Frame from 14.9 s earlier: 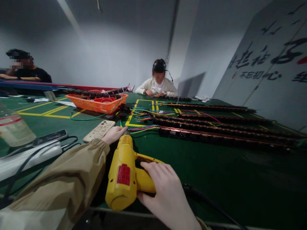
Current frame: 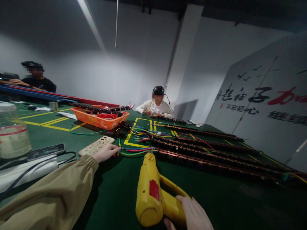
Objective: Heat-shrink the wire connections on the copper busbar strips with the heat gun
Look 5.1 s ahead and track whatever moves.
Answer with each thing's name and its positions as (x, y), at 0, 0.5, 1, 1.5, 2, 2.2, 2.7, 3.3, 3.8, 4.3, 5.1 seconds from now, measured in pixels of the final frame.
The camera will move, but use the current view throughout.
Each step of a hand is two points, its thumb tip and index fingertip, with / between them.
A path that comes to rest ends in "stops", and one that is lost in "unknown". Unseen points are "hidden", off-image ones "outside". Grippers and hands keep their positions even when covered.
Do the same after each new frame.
yellow heat gun: hidden (121, 198) (121, 198) (155, 188) (151, 190) (139, 194) (129, 197) (129, 198) (129, 200) (129, 203) (132, 201)
bundle of coloured busbar wires: (134, 151) (136, 152) (138, 152) (135, 152) (136, 151) (135, 151) (138, 150) (140, 149) (141, 150) (141, 153) (142, 154)

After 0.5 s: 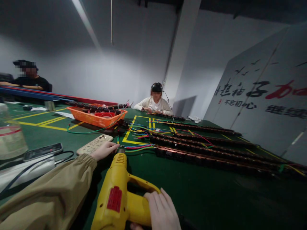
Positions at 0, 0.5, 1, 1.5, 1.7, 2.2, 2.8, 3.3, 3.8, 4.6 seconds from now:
yellow heat gun: (120, 195) (120, 195) (153, 184) (150, 186) (138, 190) (128, 194) (128, 195) (128, 196) (127, 199) (131, 197)
bundle of coloured busbar wires: (135, 149) (136, 149) (133, 149) (134, 149) (134, 148) (137, 147) (139, 146) (139, 147) (140, 151) (141, 151)
right hand: (129, 221)/(142, 198) (133, 222)/(143, 197) (171, 209)/(176, 193) (167, 210)/(170, 195) (154, 215)/(159, 196) (142, 216)/(150, 195) (143, 218)/(149, 197) (142, 224)/(150, 200) (140, 228)/(151, 202) (148, 220)/(154, 201)

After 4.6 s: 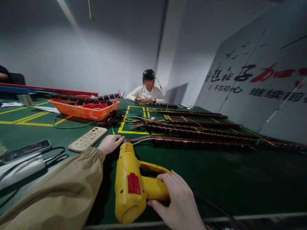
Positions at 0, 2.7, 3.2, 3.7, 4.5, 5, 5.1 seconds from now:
yellow heat gun: (134, 182) (145, 177) (123, 180) (143, 175) (150, 169) stops
bundle of coloured busbar wires: (139, 139) (132, 139) stops
right hand: (152, 199)/(156, 183) (159, 193)/(163, 181) (134, 199)/(144, 183) (158, 192)/(162, 180) unknown

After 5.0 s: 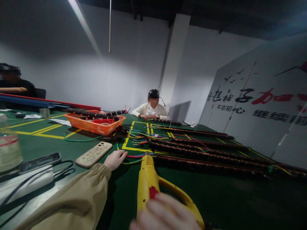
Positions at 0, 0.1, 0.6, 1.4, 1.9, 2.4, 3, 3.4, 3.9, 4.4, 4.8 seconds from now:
yellow heat gun: (150, 185) (151, 191) (142, 196) (141, 194) (155, 192) (136, 195) (133, 193) (152, 190) (148, 191) (124, 194) (128, 193)
bundle of coloured busbar wires: (135, 158) (134, 158) (131, 156) (138, 153) (136, 156) (139, 154) (140, 154) (135, 155) (133, 155) (136, 154) (136, 154)
left hand: (127, 153)/(124, 159) (127, 152)/(125, 159) (127, 149)/(126, 154) (127, 146)/(126, 154) (128, 146)/(125, 154) (128, 147)/(127, 154) (129, 147)/(126, 155) stops
right hand: (149, 214)/(142, 203) (163, 184)/(152, 174) (148, 185)/(145, 175) (147, 183)/(149, 176) (158, 181)/(161, 177) (141, 183)/(146, 177) (143, 184)/(143, 177) (157, 181)/(160, 176) (154, 182)/(157, 176) (136, 183)/(138, 178) (140, 184)/(141, 176)

